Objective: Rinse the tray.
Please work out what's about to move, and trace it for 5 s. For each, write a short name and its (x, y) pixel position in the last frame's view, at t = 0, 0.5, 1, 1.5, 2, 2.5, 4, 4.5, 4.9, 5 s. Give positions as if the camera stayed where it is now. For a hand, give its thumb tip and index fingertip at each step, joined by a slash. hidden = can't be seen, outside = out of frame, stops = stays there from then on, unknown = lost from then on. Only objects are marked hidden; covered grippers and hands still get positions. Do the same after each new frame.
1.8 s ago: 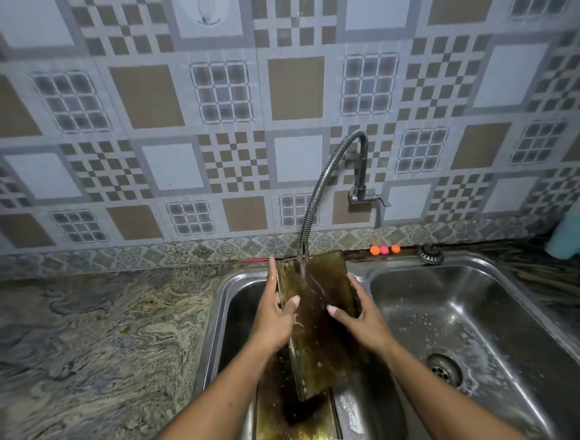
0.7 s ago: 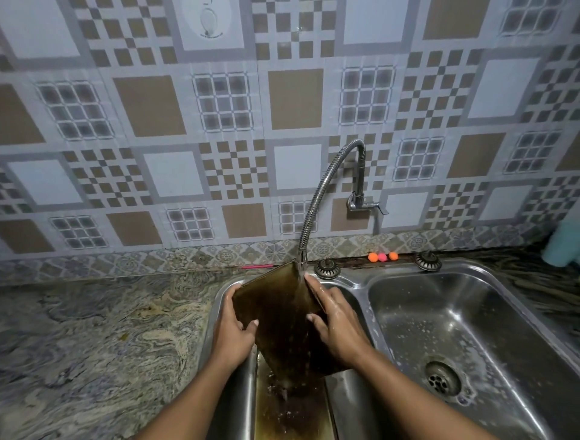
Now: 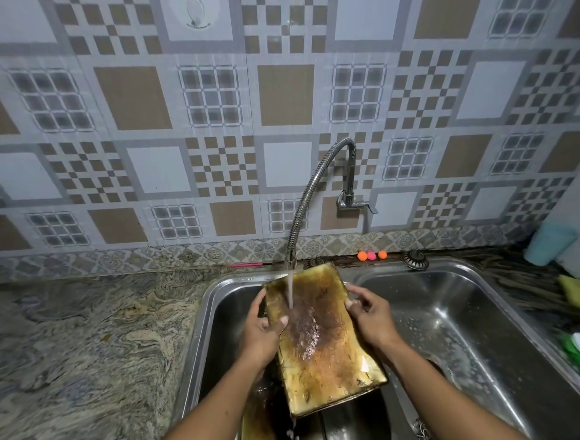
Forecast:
stained golden metal tray: (322, 337) (326, 341) (338, 343) (317, 315) (295, 330) (309, 316) (450, 357) (442, 356) stops
left hand: (286, 319)/(265, 289) (299, 298)/(276, 276) (302, 317)/(288, 296) (284, 284)/(308, 301) (248, 292)/(254, 301) (278, 318)/(257, 294) (437, 351)/(426, 340) (440, 354)/(425, 349) (371, 324)/(379, 319) (339, 325)/(345, 321)
right hand: (349, 302)/(345, 285) (343, 329)/(345, 318) (365, 317)/(365, 305) (316, 320)/(311, 298) (328, 323)/(335, 305) (364, 331)/(354, 308) (502, 381)/(490, 368) (483, 371)/(480, 363) (408, 312)/(402, 305) (373, 317)/(367, 309)

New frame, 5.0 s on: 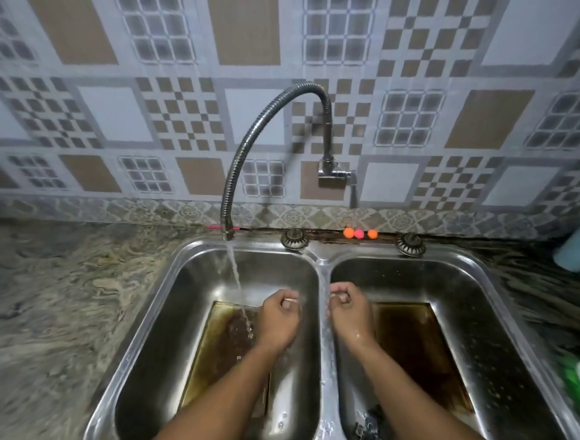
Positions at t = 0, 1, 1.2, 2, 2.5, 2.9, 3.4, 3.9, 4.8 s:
stained golden metal tray: (227, 354) (244, 324) (270, 306) (270, 282) (237, 274) (258, 298) (291, 306) (275, 319) (280, 297)
left hand: (294, 305)/(301, 301) (203, 329)/(211, 303) (231, 300)/(239, 278) (243, 281)/(252, 288) (250, 265)/(251, 266) (230, 271)/(237, 258) (267, 285)/(237, 239) (244, 270)/(223, 243) (249, 275)/(223, 236)
right hand: (333, 302)/(327, 293) (276, 346)/(272, 333) (302, 330)/(295, 319) (294, 295)/(292, 274) (254, 323)/(250, 302) (279, 288)/(297, 265) (320, 307)/(333, 275) (296, 317)/(298, 306) (315, 309)/(321, 284)

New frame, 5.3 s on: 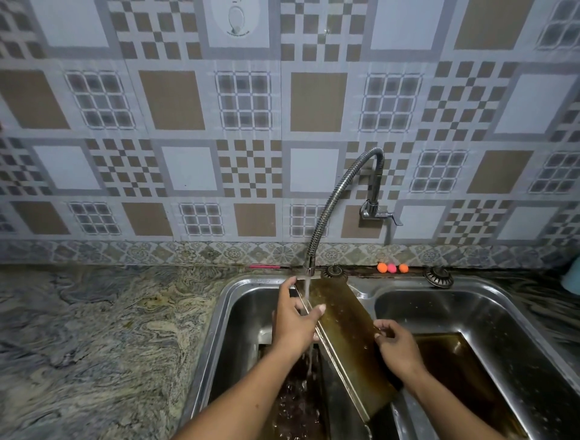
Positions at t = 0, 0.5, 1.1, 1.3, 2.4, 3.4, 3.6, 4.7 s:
stained golden metal tray: (349, 345) (326, 338) (306, 315) (312, 329) (355, 323) (481, 384) (471, 378) (463, 384)
left hand: (322, 307)/(297, 276) (293, 306)/(268, 281) (313, 287)/(312, 304) (288, 302)/(281, 303) (323, 334)/(304, 304) (469, 400)/(452, 386) (464, 394)/(452, 378) (270, 410)/(271, 395)
right hand: (378, 336)/(372, 326) (361, 321)/(358, 310) (324, 352)/(315, 330) (332, 343)/(335, 325) (409, 343)/(399, 318) (529, 402)/(521, 387) (510, 392)/(499, 373) (311, 402)/(311, 394)

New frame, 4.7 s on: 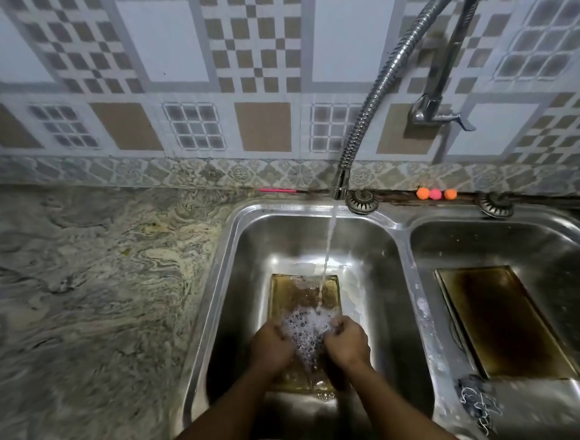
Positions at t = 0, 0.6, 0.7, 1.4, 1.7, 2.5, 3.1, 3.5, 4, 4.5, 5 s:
stained golden metal tray: (305, 334) (326, 318) (333, 311) (346, 289) (352, 282) (324, 280) (333, 276) (349, 251) (358, 248) (377, 253) (402, 234)
left hand: (285, 340)/(286, 326) (301, 317)/(293, 306) (313, 314)/(305, 304) (327, 242)/(299, 201) (326, 249)/(285, 188) (300, 271)/(267, 224) (320, 250)/(304, 216) (368, 300)/(351, 248) (317, 268)/(310, 224) (331, 260)/(326, 213) (374, 277)/(359, 235)
right hand: (329, 336)/(329, 328) (361, 311)/(361, 296) (370, 300)/(369, 283) (354, 283)/(378, 248) (366, 279)/(408, 223) (356, 282)/(342, 229) (365, 276)/(378, 233) (341, 237)/(360, 211) (380, 268)/(391, 247) (395, 290)/(406, 266) (455, 298)/(447, 251)

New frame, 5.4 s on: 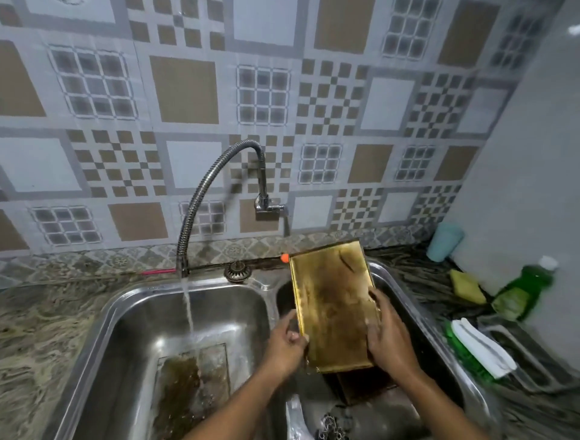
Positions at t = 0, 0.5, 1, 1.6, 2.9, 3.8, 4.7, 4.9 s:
stained golden metal tray: (335, 307) (360, 338) (355, 355) stops
stained golden metal tray: (190, 395) (190, 395) (190, 395) (186, 406) (203, 381) (189, 368) (162, 354) (175, 345)
left hand: (303, 341)/(297, 314) (349, 356)/(345, 349) (317, 328)/(318, 315) (169, 416)/(170, 403) (204, 388)/(201, 384) (184, 325)/(161, 278) (151, 356)/(137, 308) (164, 336)/(148, 285)
right hand: (368, 320)/(370, 290) (380, 351)/(376, 334) (340, 324)/(335, 313) (220, 400)/(219, 390) (233, 352)/(224, 333) (211, 345)/(240, 295) (207, 346)/(199, 303) (219, 331)/(213, 292)

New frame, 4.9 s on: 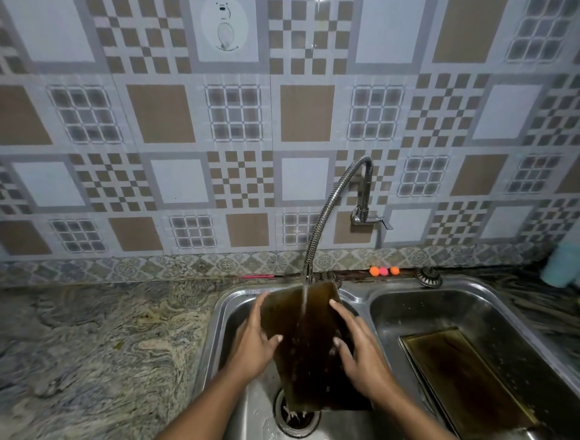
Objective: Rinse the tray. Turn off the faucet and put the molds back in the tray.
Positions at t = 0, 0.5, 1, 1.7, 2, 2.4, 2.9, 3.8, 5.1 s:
stained golden metal tray: (313, 347) (308, 321) (317, 320) (351, 306) (408, 326) (444, 374) (443, 387) (435, 374) (435, 374)
chrome faucet lever: (384, 222) (384, 222) (384, 222) (384, 222) (384, 222) (384, 222) (384, 222) (389, 217) (396, 214)
flexible chrome faucet spout: (331, 198) (331, 198) (331, 198) (331, 198) (331, 198) (331, 198) (331, 198) (338, 181) (317, 183)
left hand: (280, 337)/(268, 288) (338, 376)/(310, 313) (289, 335)/(283, 312) (342, 332)/(326, 311) (384, 338)/(376, 321) (456, 377)/(443, 361) (462, 381)/(449, 364) (335, 203)/(334, 209) (470, 425)/(455, 389)
right hand: (336, 338)/(332, 300) (315, 313)/(311, 282) (337, 322)/(338, 303) (400, 332)/(388, 296) (473, 336)/(467, 308) (516, 377)/(504, 354) (497, 381)/(493, 360) (386, 214)/(383, 215) outside

